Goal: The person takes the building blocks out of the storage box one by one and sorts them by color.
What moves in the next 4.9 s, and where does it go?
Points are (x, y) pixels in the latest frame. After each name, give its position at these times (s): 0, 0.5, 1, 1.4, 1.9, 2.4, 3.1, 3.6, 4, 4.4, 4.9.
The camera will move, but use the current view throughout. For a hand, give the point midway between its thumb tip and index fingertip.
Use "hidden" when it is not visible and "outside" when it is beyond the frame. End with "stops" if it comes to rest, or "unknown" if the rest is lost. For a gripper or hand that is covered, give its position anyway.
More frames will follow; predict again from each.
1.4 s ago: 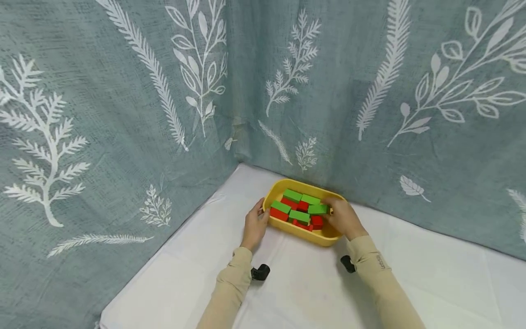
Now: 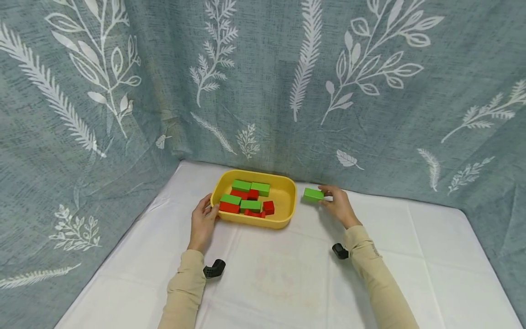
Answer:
green rectangular block: (251, 206) (251, 206) (251, 206) (251, 206) (251, 204) (259, 199) (277, 192) (314, 194) (332, 195) (339, 205) (339, 206)
right hand: (307, 194) (309, 198) (287, 188) (246, 202) (245, 205) (250, 196) (271, 190) (307, 192) (325, 194) (332, 201) (324, 194)

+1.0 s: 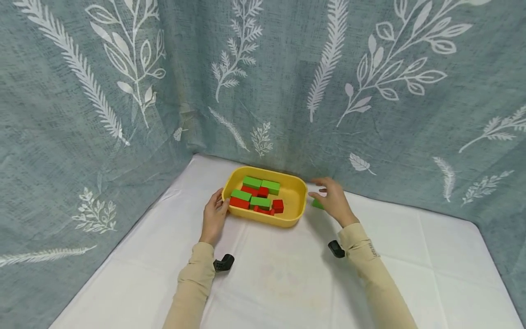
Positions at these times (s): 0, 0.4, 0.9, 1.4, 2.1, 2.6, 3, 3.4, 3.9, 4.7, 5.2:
green rectangular block: (261, 203) (261, 203) (260, 200) (269, 196) (288, 191) (324, 195) (342, 197) (348, 208) stops
right hand: (298, 187) (256, 198) (254, 201) (261, 193) (282, 188) (317, 193) (335, 197) (342, 204) (334, 196) (266, 183) (266, 186)

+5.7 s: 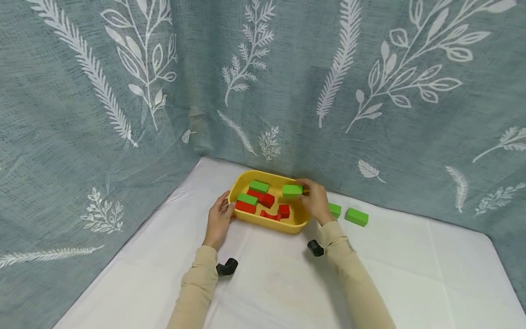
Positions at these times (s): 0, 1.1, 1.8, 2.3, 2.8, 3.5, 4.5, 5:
green rectangular block: (292, 191) (339, 202) (370, 212) (392, 225) (391, 229) stops
right hand: (286, 188) (332, 199) (363, 209) (383, 221) (382, 226) (378, 216) (307, 196) (278, 194)

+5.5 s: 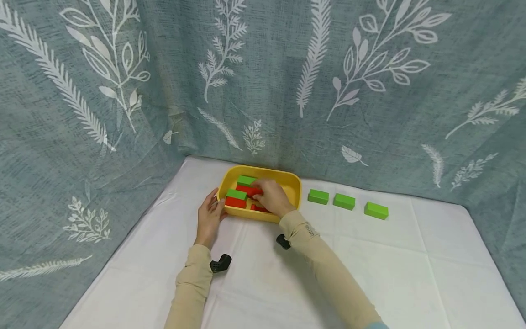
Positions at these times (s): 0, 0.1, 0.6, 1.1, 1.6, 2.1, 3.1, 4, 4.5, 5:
green rectangular block: (237, 195) (237, 195) (236, 195) (238, 194) (252, 192) (271, 189) (314, 190) (368, 201) (400, 209) (417, 218)
right hand: (243, 191) (240, 191) (233, 192) (233, 190) (246, 185) (267, 184) (309, 185) (359, 196) (390, 205) (407, 213)

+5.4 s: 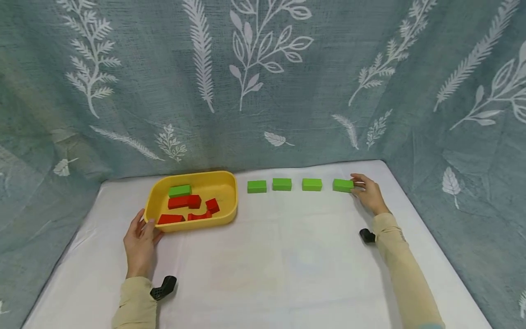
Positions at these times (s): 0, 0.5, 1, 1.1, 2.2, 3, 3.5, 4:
right hand: (340, 182) (337, 175) (313, 167) (308, 166) (226, 175) (177, 186) (176, 190) (176, 184)

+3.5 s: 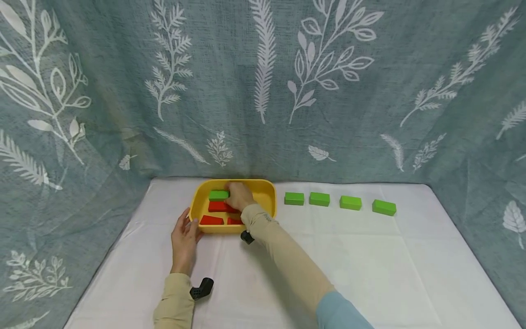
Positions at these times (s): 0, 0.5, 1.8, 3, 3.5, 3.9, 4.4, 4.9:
green rectangular block: (219, 196) (221, 193) (282, 186) (378, 197) (416, 204) (422, 214) stops
right hand: (216, 194) (217, 188) (278, 180) (370, 193) (406, 200) (413, 209) (406, 201) (371, 193)

